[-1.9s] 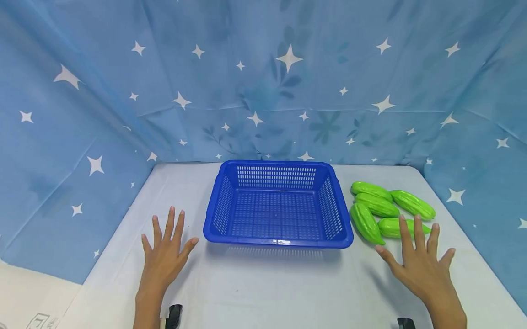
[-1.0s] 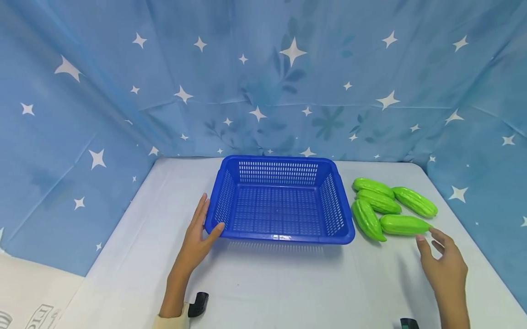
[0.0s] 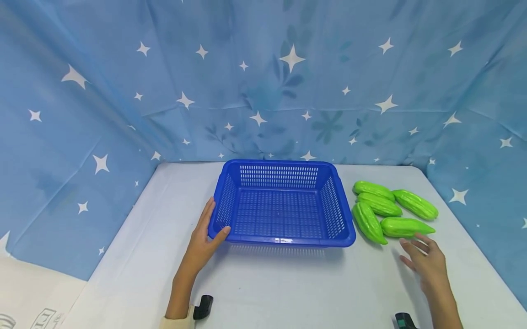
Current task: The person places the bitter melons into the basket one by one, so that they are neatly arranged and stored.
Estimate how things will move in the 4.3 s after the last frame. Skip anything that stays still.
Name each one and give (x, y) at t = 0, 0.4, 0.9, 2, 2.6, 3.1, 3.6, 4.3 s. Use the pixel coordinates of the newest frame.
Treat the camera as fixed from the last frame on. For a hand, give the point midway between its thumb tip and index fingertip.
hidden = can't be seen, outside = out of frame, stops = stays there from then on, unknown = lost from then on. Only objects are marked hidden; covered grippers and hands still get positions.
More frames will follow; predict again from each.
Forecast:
green bitter melon: (406, 228) (406, 226) (404, 226) (401, 226) (405, 228) (406, 231) (405, 225) (402, 212)
right hand: (418, 236) (417, 233) (422, 227) (411, 220) (417, 223) (418, 226) (416, 222) (416, 215)

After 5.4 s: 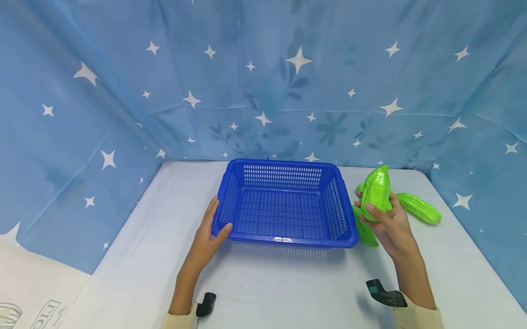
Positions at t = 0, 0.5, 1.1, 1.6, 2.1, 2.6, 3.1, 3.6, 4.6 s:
green bitter melon: (375, 193) (353, 185) (325, 176) (301, 169) (270, 176) (255, 189) (251, 189) (250, 196) (243, 199)
right hand: (378, 195) (363, 179) (333, 172) (308, 165) (275, 172) (257, 187) (254, 186) (253, 194) (247, 194)

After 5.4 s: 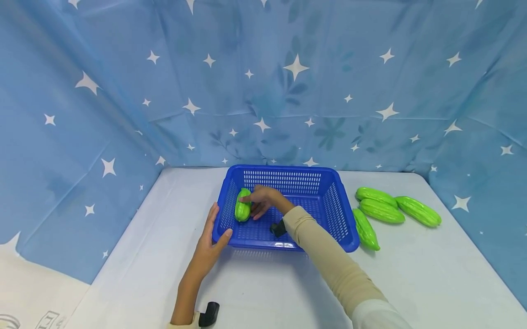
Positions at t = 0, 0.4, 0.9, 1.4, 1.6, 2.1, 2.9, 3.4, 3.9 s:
right hand: (249, 200) (248, 200) (249, 201) (249, 202) (249, 202) (253, 199) (270, 182) (307, 171) (369, 185)

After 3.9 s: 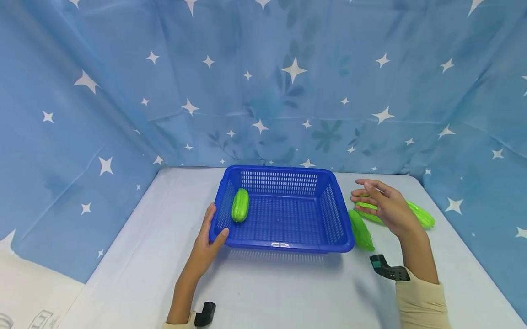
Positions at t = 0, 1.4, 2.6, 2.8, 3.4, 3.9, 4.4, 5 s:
green bitter melon: (361, 230) (361, 230) (359, 227) (359, 228) (360, 228) (364, 228) (370, 226) (374, 222)
right hand: (365, 186) (376, 227) (367, 229) (366, 230) (367, 230) (371, 229) (378, 227) (383, 223)

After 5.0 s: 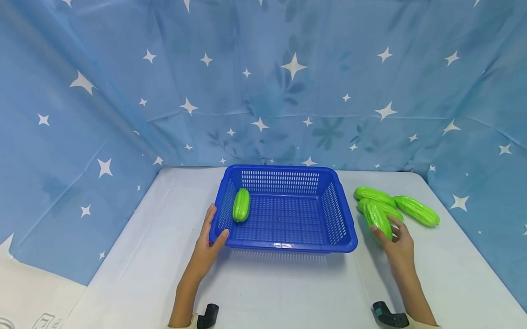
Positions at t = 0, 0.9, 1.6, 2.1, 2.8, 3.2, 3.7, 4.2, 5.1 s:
green bitter melon: (377, 222) (390, 208) (391, 205) (381, 204) (360, 202) (359, 198) (344, 190) (319, 176) (267, 189)
right hand: (387, 222) (402, 209) (411, 199) (403, 191) (373, 190) (371, 188) (356, 178) (329, 166) (270, 183)

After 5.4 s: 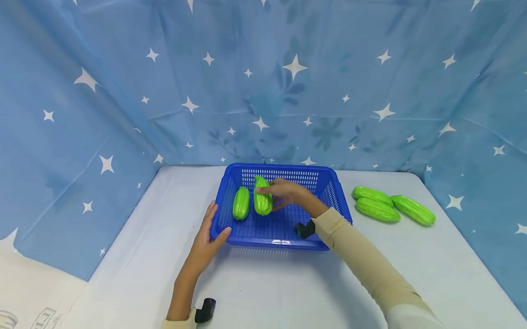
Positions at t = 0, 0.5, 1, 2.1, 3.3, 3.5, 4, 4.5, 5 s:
right hand: (264, 191) (262, 196) (260, 200) (262, 198) (262, 200) (262, 200) (262, 201) (268, 194) (283, 185)

